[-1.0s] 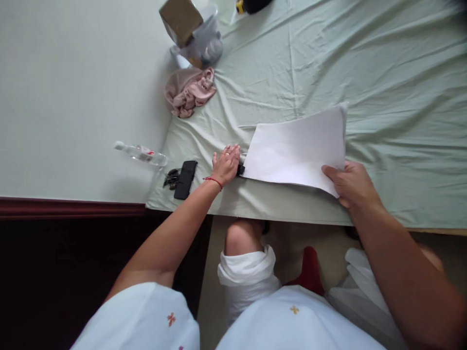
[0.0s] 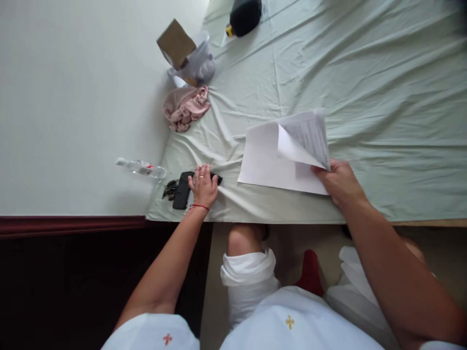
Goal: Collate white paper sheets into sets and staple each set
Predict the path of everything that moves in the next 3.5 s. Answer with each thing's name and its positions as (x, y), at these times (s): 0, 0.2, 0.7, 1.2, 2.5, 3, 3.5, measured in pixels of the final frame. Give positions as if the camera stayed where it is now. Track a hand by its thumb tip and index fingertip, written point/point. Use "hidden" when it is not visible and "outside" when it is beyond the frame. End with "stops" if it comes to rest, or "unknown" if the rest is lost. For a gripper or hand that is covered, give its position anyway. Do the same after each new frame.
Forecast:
stack of white paper sheets: (284, 154) (286, 151) (299, 140) (296, 133) (304, 137) (305, 145) (308, 140)
black stapler: (213, 179) (205, 174) stops
left hand: (217, 176)/(211, 165) (221, 161)/(218, 153) (256, 158)/(254, 158) (250, 163)/(246, 168) (250, 153)/(250, 158) (250, 153)/(249, 157) (253, 156)/(248, 164)

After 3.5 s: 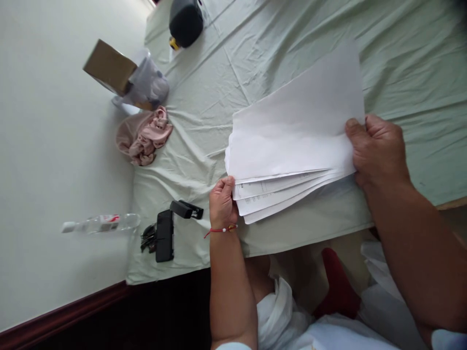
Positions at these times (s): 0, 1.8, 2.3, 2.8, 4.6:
stack of white paper sheets: (296, 139) (275, 168) (281, 147) (287, 153) (277, 153)
right hand: (345, 117)/(344, 131) (323, 159)/(325, 150) (319, 162)/(321, 144) (309, 168)/(312, 150) (320, 141)/(321, 146)

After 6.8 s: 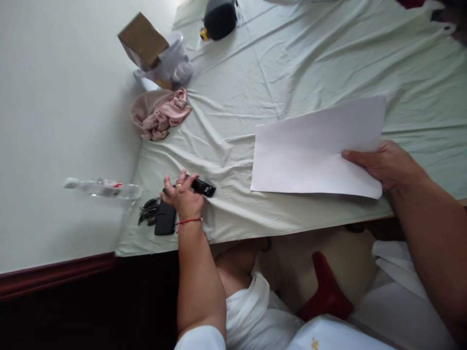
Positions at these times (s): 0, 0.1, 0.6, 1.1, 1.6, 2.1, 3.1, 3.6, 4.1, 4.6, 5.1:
stack of white paper sheets: (320, 154) (320, 153) (326, 157) (315, 165) (315, 159) (316, 158) (312, 158) (309, 155) (301, 151) (314, 137) (324, 121)
black stapler: (199, 186) (207, 186) (235, 185) (236, 184) (236, 185) (234, 186) (238, 191) (209, 187) stops
left hand: (197, 189)/(200, 176) (203, 190)/(206, 177) (228, 191)/(235, 172) (230, 191)/(237, 172) (231, 191)/(239, 173) (225, 192)/(238, 174) (244, 183)/(245, 172) (226, 166)/(227, 160) (255, 166)/(250, 170) (267, 165)/(260, 169) (266, 159)/(256, 173)
right hand: (342, 154)/(345, 152) (342, 154)/(345, 152) (349, 157)/(353, 151) (337, 162)/(339, 159) (335, 160)/(340, 158) (337, 159)/(341, 157) (337, 157)/(340, 155) (342, 154)/(345, 149) (344, 148)/(341, 143) (357, 136)/(356, 133) (365, 131)/(368, 129)

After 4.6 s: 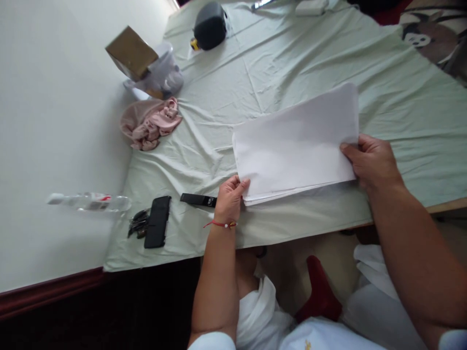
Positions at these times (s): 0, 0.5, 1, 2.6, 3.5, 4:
stack of white paper sheets: (298, 149) (306, 134) (309, 130) (288, 136) (287, 152) (295, 154)
left hand: (253, 177)/(248, 179) (252, 171)/(244, 184) (254, 169)/(245, 184) (236, 172)/(228, 169) unknown
right hand: (338, 147)/(337, 144) (345, 142)/(348, 141) (346, 137)/(352, 137) (334, 149)/(336, 136) (334, 161)/(343, 158) (335, 157)/(341, 143)

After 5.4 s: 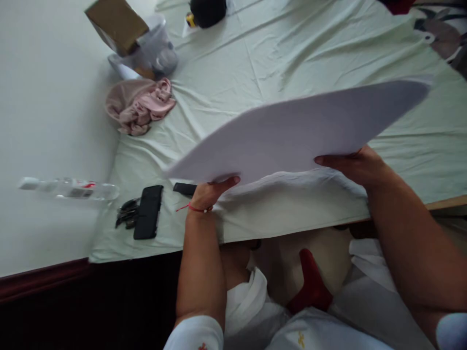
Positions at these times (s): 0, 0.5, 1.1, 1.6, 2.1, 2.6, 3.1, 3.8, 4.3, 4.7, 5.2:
stack of white paper sheets: (292, 136) (281, 137) (290, 143) (281, 131) (286, 125) (286, 124) (286, 125) (280, 135) (268, 137) (278, 145) (285, 145)
left hand: (238, 177)/(229, 173) (232, 164)/(235, 159) (228, 168)/(223, 163) (239, 165)/(238, 160) (245, 172)/(241, 163) (241, 165)/(246, 173) (250, 177)/(242, 183) (248, 182)/(242, 188) (237, 190)/(230, 194) (240, 186)/(234, 202) (197, 181)/(200, 178)
right hand: (313, 160)/(320, 149) (312, 153)/(315, 157) (313, 159)/(323, 146) (320, 143)/(320, 144) (328, 133)/(327, 133) (331, 127)/(331, 132) (334, 124)/(329, 136) (327, 128)/(327, 139) (318, 157)/(318, 158) (311, 163)/(318, 167) (320, 158)/(327, 166)

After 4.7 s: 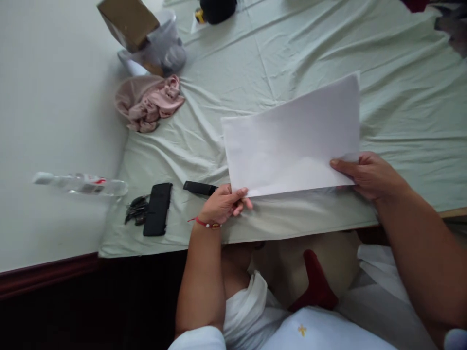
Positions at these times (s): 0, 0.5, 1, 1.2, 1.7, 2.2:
stack of white paper sheets: (293, 146) (298, 146) (303, 143) (304, 144) (305, 152) (305, 147)
black stapler: (201, 189) (201, 189) (206, 192) (222, 187) (229, 184) (233, 185)
left hand: (253, 187)/(245, 202) (210, 180)/(211, 177) (200, 196)/(205, 180) (211, 195)/(216, 179) (221, 193)/(223, 180) (231, 172)/(232, 160)
right hand: (326, 165)/(333, 170) (334, 161)/(341, 169) (333, 163)/(343, 171) (337, 164)/(346, 171) (340, 166)/(349, 174) (339, 165)/(346, 172)

